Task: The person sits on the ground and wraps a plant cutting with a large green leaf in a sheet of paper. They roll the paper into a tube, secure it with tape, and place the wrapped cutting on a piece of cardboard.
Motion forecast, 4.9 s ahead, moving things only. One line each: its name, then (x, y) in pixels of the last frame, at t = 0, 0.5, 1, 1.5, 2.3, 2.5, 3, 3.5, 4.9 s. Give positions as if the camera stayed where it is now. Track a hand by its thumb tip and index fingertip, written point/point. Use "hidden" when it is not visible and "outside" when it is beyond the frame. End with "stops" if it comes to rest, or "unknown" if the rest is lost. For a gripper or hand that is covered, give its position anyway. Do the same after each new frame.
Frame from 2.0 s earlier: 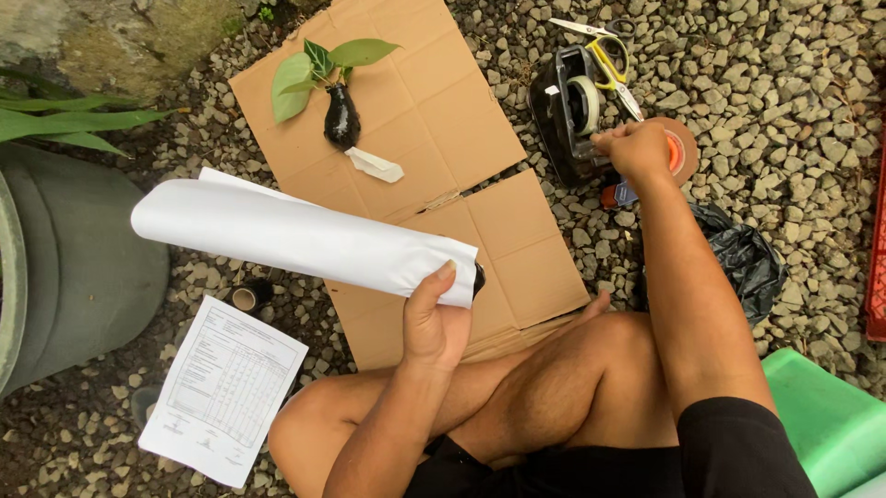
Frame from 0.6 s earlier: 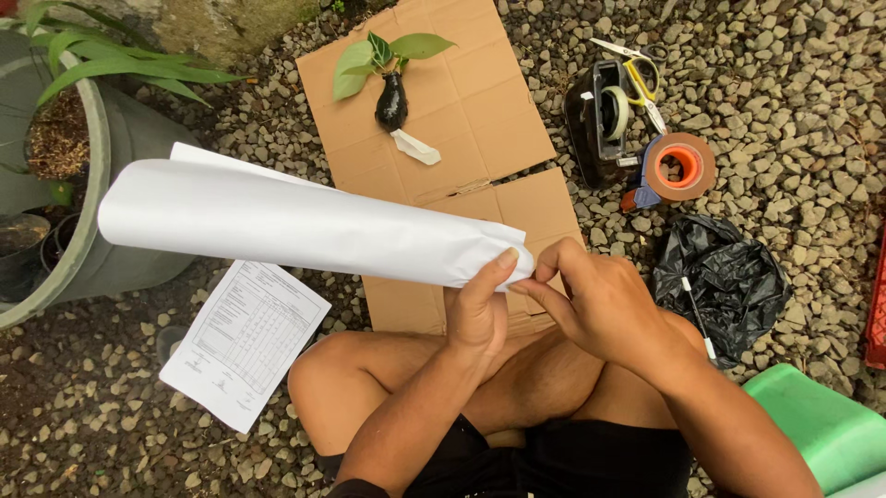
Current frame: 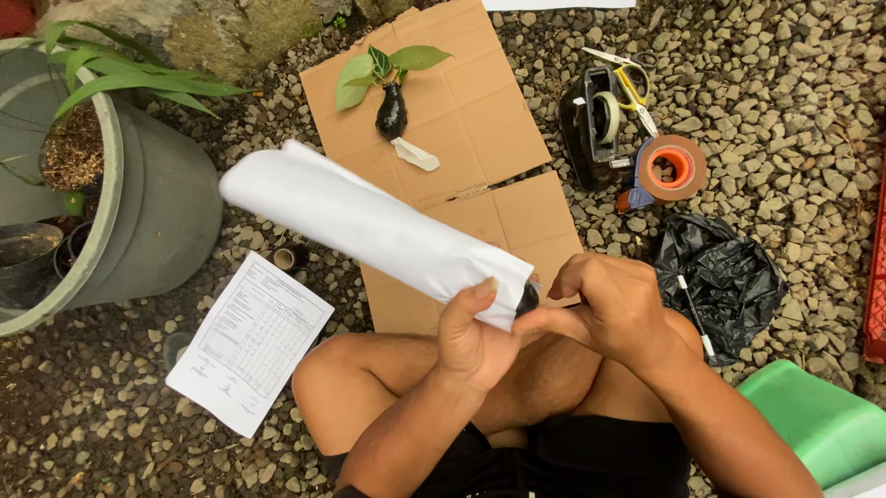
plant cutting wrapped in white paper tube: (381, 235) (412, 228) (316, 185) (427, 294) (506, 448) (494, 468) (497, 471) (508, 471) (485, 469)
left hand: (487, 290)/(501, 261) (453, 297)/(486, 254) (526, 332)/(518, 278) (517, 372)/(509, 334) (506, 459)/(485, 396) (505, 450)/(487, 394) (505, 435)/(476, 387) (511, 444)/(475, 390) (500, 448)/(466, 401)
right hand: (521, 324)/(573, 294) (631, 186)/(637, 198) (521, 354)/(526, 261) (504, 374)/(507, 305) (506, 409)/(494, 379) (494, 418)/(484, 375) (491, 422)/(496, 377) (492, 416)/(506, 391) (484, 436)/(490, 405)

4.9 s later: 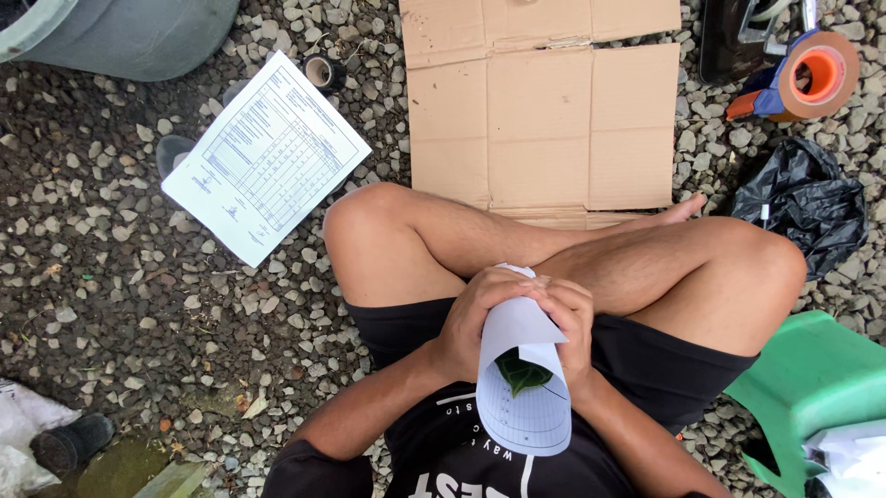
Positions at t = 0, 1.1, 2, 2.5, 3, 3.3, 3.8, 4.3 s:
plant cutting wrapped in white paper tube: (522, 362) (521, 336) (481, 285) (493, 279) (480, 274) (493, 277) (485, 257) (527, 241)
left hand: (546, 345)/(528, 288) (531, 353)/(538, 271) (474, 360)/(537, 270) (478, 335)/(557, 242) (525, 331)/(466, 284) (503, 294)/(480, 288) (492, 269)/(477, 255) (506, 243)/(499, 228)
right hand: (515, 328)/(536, 297) (614, 346)/(588, 229) (487, 318)/(510, 264) (484, 311)/(537, 266) (479, 291)/(533, 273) (477, 294)/(532, 272) (506, 316)/(526, 253) (640, 242)/(623, 212)

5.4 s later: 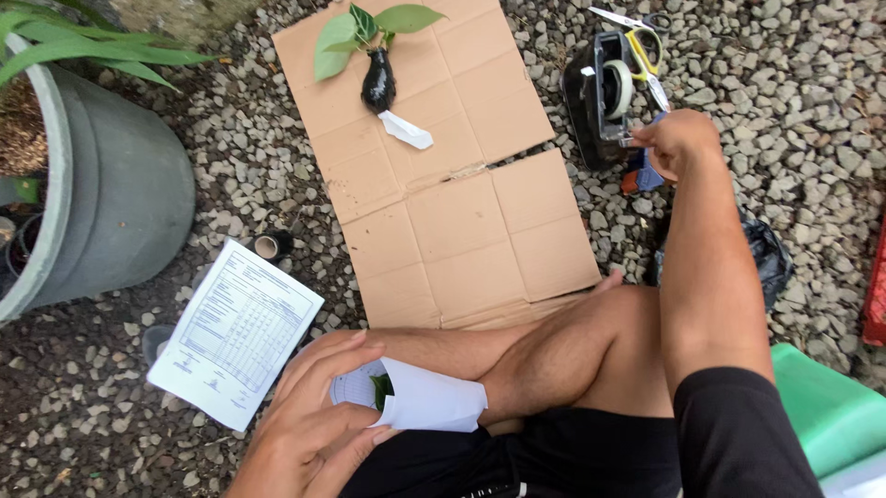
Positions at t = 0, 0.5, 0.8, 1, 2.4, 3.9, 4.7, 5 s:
plant cutting wrapped in white paper tube: (413, 396) (415, 393) (411, 399) (401, 407) (403, 403) (413, 396) (413, 374) (404, 356)
left hand: (386, 437)/(376, 426) (387, 420)/(386, 408) (399, 419)/(391, 413) (394, 420)/(384, 418) (396, 442)/(383, 441) (395, 431)/(387, 430) (372, 396)/(364, 389) (349, 359)/(347, 356)
right hand: (637, 125)/(635, 137) (628, 155)/(640, 159) (562, 221)/(564, 222) (511, 345)/(509, 341) (445, 465)/(427, 410) (410, 441)/(416, 403) (469, 431)/(483, 334) (474, 424)/(476, 355)

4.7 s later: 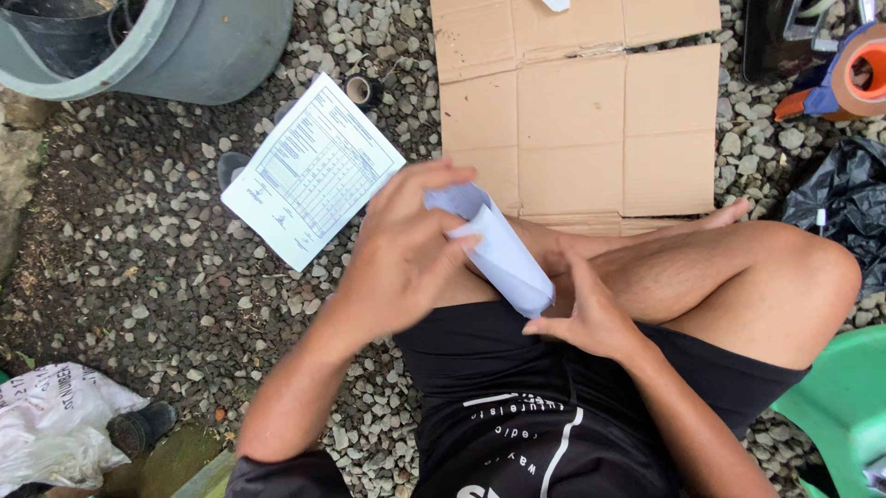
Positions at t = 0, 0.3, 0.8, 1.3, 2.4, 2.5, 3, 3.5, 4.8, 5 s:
plant cutting wrapped in white paper tube: (496, 249) (484, 232) (485, 222) (483, 222) (481, 222) (485, 219) (477, 218) (462, 228) stops
left hand: (475, 243)/(466, 235) (448, 206)/(444, 202) (428, 199)/(422, 201) (414, 204)/(410, 211) (418, 207)/(413, 213) (423, 206)/(413, 211) (418, 204)/(413, 205) (416, 217)/(402, 216) (426, 218)/(405, 217) (426, 217)/(405, 218)
right hand: (526, 328)/(564, 236) (526, 326)/(547, 259) (706, 179)/(692, 144) (818, 20)/(835, 29) (777, 98)/(822, 82) (771, 86)/(784, 85) (577, 258)/(578, 223) (522, 277)/(538, 283) (545, 283)/(520, 285) (549, 280)/(526, 288)

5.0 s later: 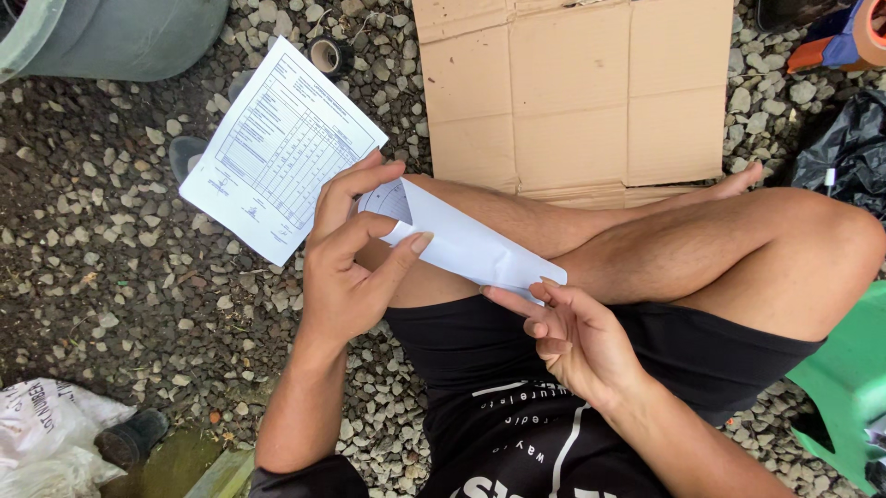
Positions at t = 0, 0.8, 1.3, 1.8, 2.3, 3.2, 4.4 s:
plant cutting wrapped in white paper tube: (465, 241) (455, 232) (455, 234) (463, 226) (453, 196) (582, 92) outside
left hand: (425, 238)/(402, 242) (431, 228)/(410, 230) (430, 227)/(408, 232) (419, 199)/(400, 205) (444, 290)/(420, 261) (564, 267)/(563, 212) (621, 182)/(636, 132)
right hand: (555, 282)/(531, 293) (494, 324)/(502, 271) (494, 335)/(489, 298) (528, 317)/(563, 245) (535, 302)/(546, 246) (568, 312)/(629, 256) outside

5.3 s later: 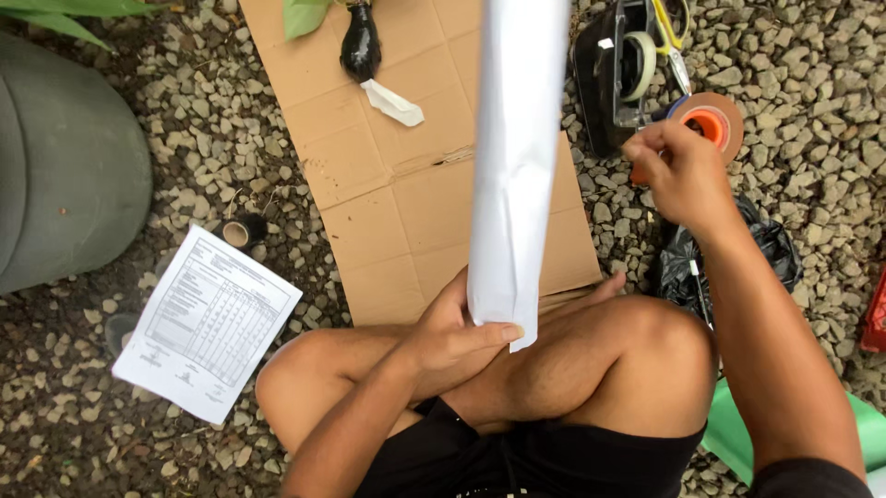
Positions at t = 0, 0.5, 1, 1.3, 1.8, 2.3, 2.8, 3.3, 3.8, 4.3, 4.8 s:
plant cutting wrapped in white paper tube: (515, 166) (630, 187) (730, 235) (733, 247) (725, 251) (721, 255) (737, 249) (516, 187) (457, 145) (452, 150) (455, 163)
left hand: (515, 331)/(515, 263) (517, 398)/(520, 301) (536, 484)/(548, 359) outside/(549, 367) outside/(550, 374) outside/(551, 378) (545, 493)/(551, 367) (522, 357)/(507, 275) (477, 245)/(427, 217) (480, 239)/(427, 210) (487, 257)/(421, 216)
right hand: (635, 151)/(639, 150) (619, 405)/(631, 400) (607, 440)/(624, 445) (613, 436)/(611, 439) (612, 436)/(609, 418) (614, 441)/(612, 400) (616, 410)/(616, 385) (712, 469)/(806, 428) (686, 422)/(706, 406) (660, 327)/(663, 305) (736, 130)/(738, 113)

